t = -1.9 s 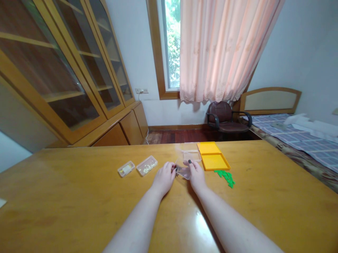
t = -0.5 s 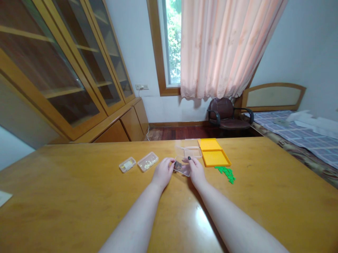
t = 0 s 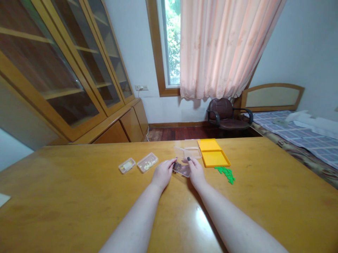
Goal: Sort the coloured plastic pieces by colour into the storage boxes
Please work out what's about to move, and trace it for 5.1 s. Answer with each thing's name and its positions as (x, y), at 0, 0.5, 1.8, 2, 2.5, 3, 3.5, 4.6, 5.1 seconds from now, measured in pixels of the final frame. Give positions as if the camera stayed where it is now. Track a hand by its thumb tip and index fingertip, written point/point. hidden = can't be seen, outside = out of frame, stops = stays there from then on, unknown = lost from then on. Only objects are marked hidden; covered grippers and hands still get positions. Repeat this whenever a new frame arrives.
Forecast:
clear plastic box with hinged lid: (182, 168) (189, 161) (189, 162) (188, 162) (188, 163) stops
left hand: (172, 165)/(177, 159) (173, 167)/(176, 163) (170, 165)/(171, 160) (170, 165)/(173, 163) (171, 167)/(172, 167) (170, 161)/(172, 160) (170, 162)/(171, 161) (173, 169)/(173, 169) (168, 161)/(170, 161)
right hand: (188, 159)/(185, 159) (198, 155)/(193, 155) (197, 156)/(193, 156) (196, 156)/(192, 155) (197, 155)/(192, 155) (192, 157)/(188, 157) stops

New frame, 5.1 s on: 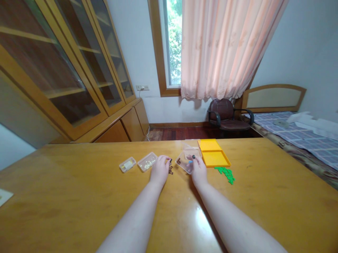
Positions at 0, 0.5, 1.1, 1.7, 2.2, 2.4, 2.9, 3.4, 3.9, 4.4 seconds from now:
clear plastic box with hinged lid: (185, 164) (186, 164) (188, 163) (185, 165) (197, 156) (189, 162) (184, 166) (181, 169) stops
small brown plastic piece: hidden hidden hidden hidden (152, 180) (154, 176) (159, 167) (164, 159) hidden hidden
left hand: (169, 161)/(170, 161) (171, 167)/(171, 167) (172, 172)/(172, 173) (165, 159)/(168, 157) (151, 157)/(152, 157) (151, 175)/(148, 175) (157, 176)/(156, 180) (164, 161)/(166, 159) (163, 167)/(164, 167) (165, 163)/(166, 164)
right hand: (193, 157)/(188, 157) (193, 156)/(189, 157) (197, 155)/(192, 156) (193, 156)/(189, 157) (208, 153)/(201, 152) (199, 156)/(193, 155) (192, 157)/(187, 157) (188, 159)/(184, 160) stops

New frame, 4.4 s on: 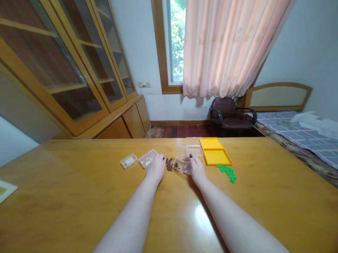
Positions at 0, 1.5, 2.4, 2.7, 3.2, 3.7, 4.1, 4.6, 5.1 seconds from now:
left hand: (166, 160)/(167, 161) (170, 164)/(171, 163) (171, 162)/(170, 163) (170, 160)/(170, 162) (167, 160)/(169, 160) (169, 166)/(170, 166) stops

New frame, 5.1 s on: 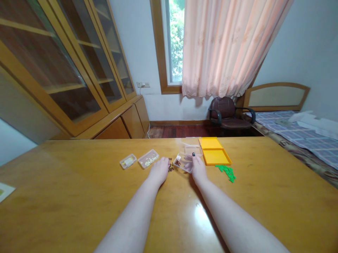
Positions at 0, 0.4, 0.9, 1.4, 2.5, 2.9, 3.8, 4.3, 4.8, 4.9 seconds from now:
left hand: (168, 165)/(168, 165) (169, 166)/(169, 165) (169, 165)/(169, 165) (169, 165)/(169, 165) (171, 160)/(173, 158) (172, 167)/(172, 167) (169, 160)/(172, 157) (171, 165)/(171, 165) (170, 159)/(171, 159) (173, 159)/(174, 159)

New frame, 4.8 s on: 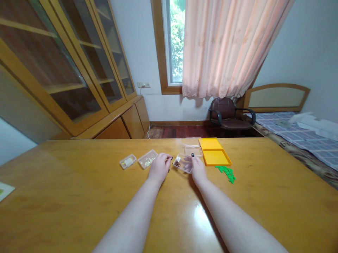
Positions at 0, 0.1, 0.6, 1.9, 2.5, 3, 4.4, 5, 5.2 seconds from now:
left hand: (170, 159)/(171, 159) (173, 159)/(174, 159) (172, 165)/(173, 165) (160, 162)/(165, 160) (164, 165)/(165, 164) (164, 162)/(164, 164) (166, 164)/(168, 164) (167, 161)/(167, 161) (171, 160)/(173, 159)

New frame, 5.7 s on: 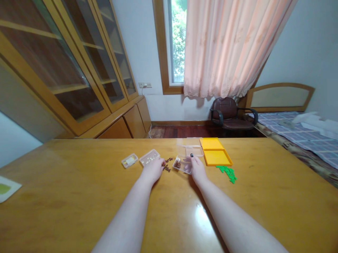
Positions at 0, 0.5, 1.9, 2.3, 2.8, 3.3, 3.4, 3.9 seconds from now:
left hand: (162, 167)/(164, 167) (165, 167)/(165, 167) (160, 166)/(163, 163) (162, 164)/(162, 163) (169, 160)/(170, 159) (164, 162)/(165, 162) stops

